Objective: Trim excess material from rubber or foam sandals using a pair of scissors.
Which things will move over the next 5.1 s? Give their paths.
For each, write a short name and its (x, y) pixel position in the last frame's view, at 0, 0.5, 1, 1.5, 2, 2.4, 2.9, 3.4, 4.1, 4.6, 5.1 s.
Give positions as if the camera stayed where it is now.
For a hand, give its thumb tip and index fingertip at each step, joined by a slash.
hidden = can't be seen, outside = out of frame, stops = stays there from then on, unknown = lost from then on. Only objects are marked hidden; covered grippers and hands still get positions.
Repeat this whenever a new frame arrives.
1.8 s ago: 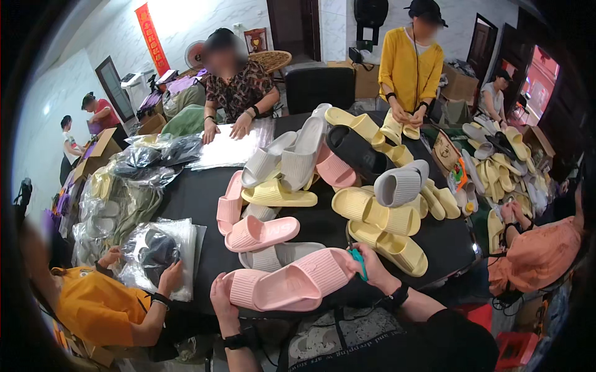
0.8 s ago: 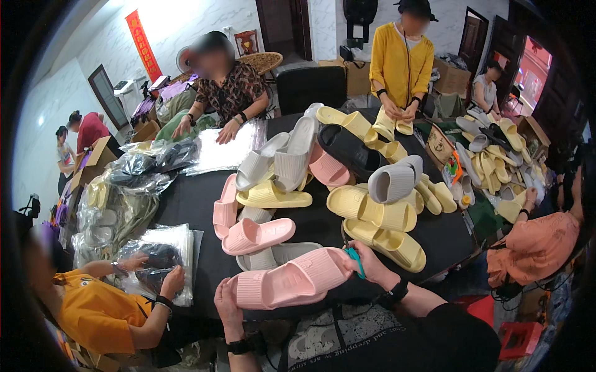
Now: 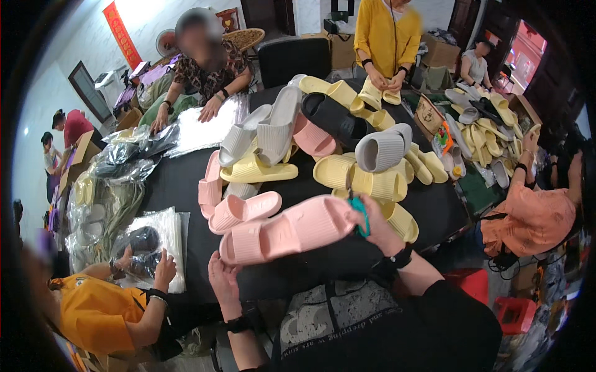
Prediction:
teal-handled scissors: (358, 210) (353, 216) (341, 229) (400, 172) (391, 168) (363, 210) (342, 228) (350, 220) (327, 238) (312, 247) (303, 250)
nested pair of pink sandals: (288, 231) (278, 238) (274, 242) (326, 154) (419, 149) stops
pink ribbed sandal: (245, 210) (245, 210) (245, 210) (245, 210) (245, 210) (247, 211) (264, 218) (294, 238) (303, 237) stops
pink ribbed sandal: (210, 185) (210, 185) (210, 185) (210, 185) (210, 185) (210, 185) (210, 185) (210, 185) (236, 234) (242, 243) (249, 252)
left hand: (214, 259)/(218, 251) (209, 255)/(210, 243) (216, 258)/(219, 244) (226, 260)/(232, 253) (236, 258)/(235, 253) (233, 223)/(210, 210) (254, 227)/(235, 216) (286, 251)/(261, 235) (238, 237)/(227, 227) (250, 239)/(248, 235) (251, 244)/(250, 241)
right hand: (346, 214)/(347, 200) (342, 225)/(343, 209) (329, 234)/(331, 222) (393, 170)/(388, 172) (382, 165)/(385, 161) (355, 211)/(358, 201) (333, 233)/(336, 219) (340, 224)/(344, 210) (322, 248)/(321, 231) (307, 254)/(303, 247) (298, 255)/(294, 255)

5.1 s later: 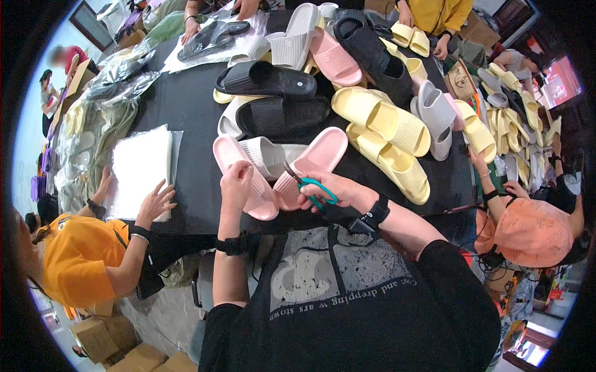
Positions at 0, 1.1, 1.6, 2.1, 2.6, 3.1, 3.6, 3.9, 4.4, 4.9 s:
teal-handled scissors: (308, 184) (302, 178) (318, 177) (331, 171) (339, 168) (322, 177) (320, 178) (303, 181) (307, 169) (317, 164)
pink ribbed sandal: (311, 167) (311, 167) (311, 167) (311, 167) (311, 167) (311, 167) (312, 165) (289, 170) (287, 165) (281, 170)
pink ribbed sandal: (246, 177) (246, 177) (246, 177) (246, 177) (246, 177) (247, 177) (256, 174) (257, 170) (252, 172) (248, 183)
left hand: (250, 169)/(249, 165) (249, 173)/(248, 170) (194, 174)/(196, 168) (208, 228)/(207, 227) (237, 208)/(223, 195) (265, 186)/(255, 171) (270, 186)/(264, 177) (272, 189)/(268, 182) (281, 186)/(281, 172) (280, 192)/(277, 189)
right hand: (302, 189)/(297, 188) (295, 182)/(293, 185) (313, 183)/(310, 181) (326, 176)/(322, 171) (333, 175)/(331, 163) (319, 187)/(317, 169) (319, 178)/(316, 162) (308, 182)/(296, 170) (307, 177)/(304, 159) (313, 173)/(312, 153)

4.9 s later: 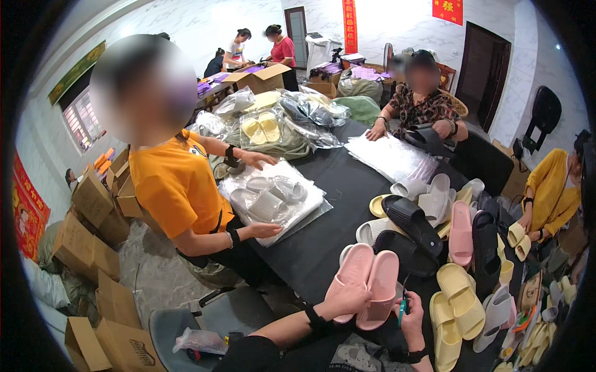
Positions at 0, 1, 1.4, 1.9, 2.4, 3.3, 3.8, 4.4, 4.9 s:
teal-handled scissors: (403, 303) (387, 308) (380, 306) (391, 298) (411, 297) (447, 323) (430, 323) (416, 314) (413, 314)
pink ribbed sandal: (378, 289) (357, 277) (362, 283) (350, 301) (352, 302) (364, 287) (372, 295) (366, 292) (366, 292)
pink ribbed sandal: (350, 280) (333, 248) (345, 253) (361, 268) (372, 275) (403, 314) (394, 312) (385, 307) (384, 307)
left hand: (366, 303)/(365, 300) (335, 273)/(337, 264) (341, 277)/(342, 263) (350, 296)/(354, 284) (358, 299)/(361, 291) (357, 304)/(372, 294) (349, 290)/(344, 266) (351, 288)/(350, 270) (349, 289)/(349, 270)
right hand: (396, 307)/(406, 294) (383, 311)/(391, 294) (374, 309)/(384, 294) (386, 302)/(397, 290) (400, 300)/(414, 289) (437, 326)/(449, 314) (422, 325)/(435, 314) (407, 318)/(419, 308) (404, 318)/(415, 310)

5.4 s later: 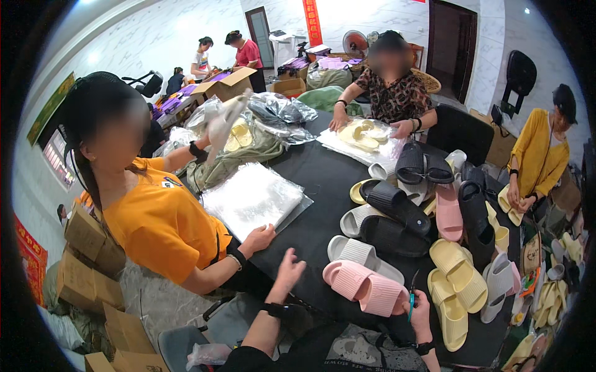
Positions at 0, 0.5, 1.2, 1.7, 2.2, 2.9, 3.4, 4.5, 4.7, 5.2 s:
teal-handled scissors: (412, 298) (411, 296) (410, 300) (409, 300) (409, 300) (401, 298) (477, 301) (412, 310) (406, 312) (420, 306)
pink ribbed sandal: (354, 282) (352, 284) (351, 289) (351, 289) (350, 289) (354, 282) (480, 214) (497, 252) stops
pink ribbed sandal: (378, 294) (378, 295) (378, 299) (378, 299) (378, 299) (376, 296) (480, 259) (489, 267) stops
left hand: (303, 262)/(291, 248) (290, 282)/(279, 271) (301, 301)/(285, 276) (300, 300)/(284, 276) (301, 301)/(284, 277) (289, 294)/(274, 267) (290, 295)/(275, 270) (319, 259)/(313, 209) (283, 289)/(273, 187) (273, 229)/(274, 161)
right hand: (403, 304)/(412, 292) (402, 304)/(411, 293) (402, 305)/(410, 294) (400, 301)/(409, 294) (402, 304)/(410, 294) (395, 301)/(404, 291) (484, 296)/(482, 292) (404, 315)/(414, 304) (398, 318)/(409, 305) (412, 311)/(421, 301)

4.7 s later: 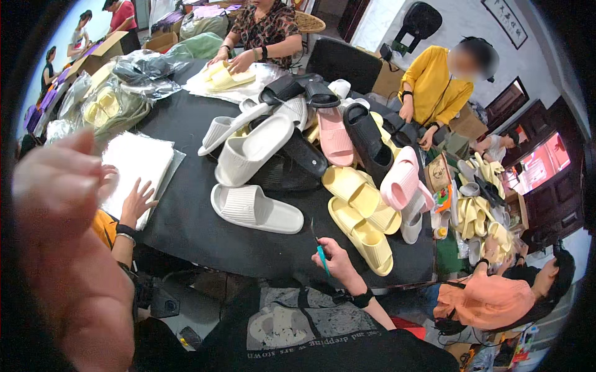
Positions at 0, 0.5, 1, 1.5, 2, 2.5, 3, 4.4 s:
teal-handled scissors: (319, 249) (332, 240) (330, 238) (337, 245) (332, 241) (333, 244) (302, 254) (283, 259)
black ribbed sandal: (281, 90) (281, 90) (281, 90) (281, 90) (292, 88) (289, 132) (268, 185) (264, 208)
black ribbed sandal: (320, 93) (320, 93) (320, 93) (320, 93) (319, 93) (325, 149) (294, 213) (293, 219)
left hand: (111, 284)/(74, 133) (85, 195)/(82, 99) (223, 57)/(238, 39) (290, 114)/(290, 100) (301, 83)/(297, 86) (293, 146)/(290, 151) (250, 233)/(251, 235) (234, 250)/(234, 250)
right hand: (314, 257)/(320, 242) (326, 247)/(331, 235) (324, 244)/(329, 233) (331, 248)/(334, 240) (326, 244)/(328, 236) (327, 253)/(328, 234) (297, 264)/(297, 248) (292, 260)/(292, 257)

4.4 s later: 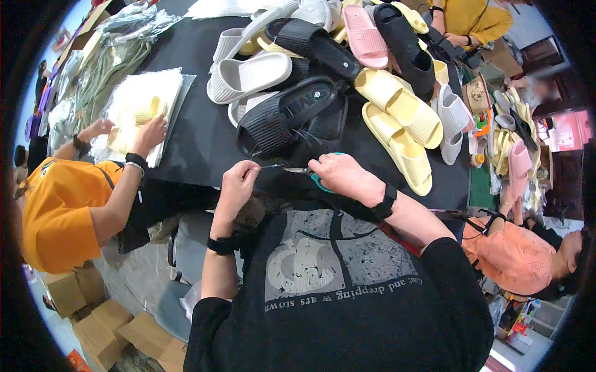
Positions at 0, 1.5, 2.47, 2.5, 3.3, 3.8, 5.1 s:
teal-handled scissors: (312, 172) (360, 167) (359, 153) (354, 153) (335, 153) (336, 138) (421, 157)
black ribbed sandal: (286, 115) (290, 109) (244, 77) (241, 77) (248, 105) (280, 107) (363, 158)
black ribbed sandal: (321, 126) (321, 136) (274, 132) (276, 130) (300, 136) (288, 162) (287, 132)
left hand: (256, 167)/(256, 167) (285, 146)/(299, 129) (249, 129)/(241, 112) (246, 124)/(237, 107) (267, 143)/(255, 121) (289, 156)/(284, 136) (284, 161)/(297, 140)
right hand: (322, 174)/(322, 170) (360, 174)/(364, 159) (350, 166)/(360, 136) (345, 169)/(354, 136) (334, 161)/(338, 143) (330, 146)/(338, 127) (411, 163)/(418, 146)

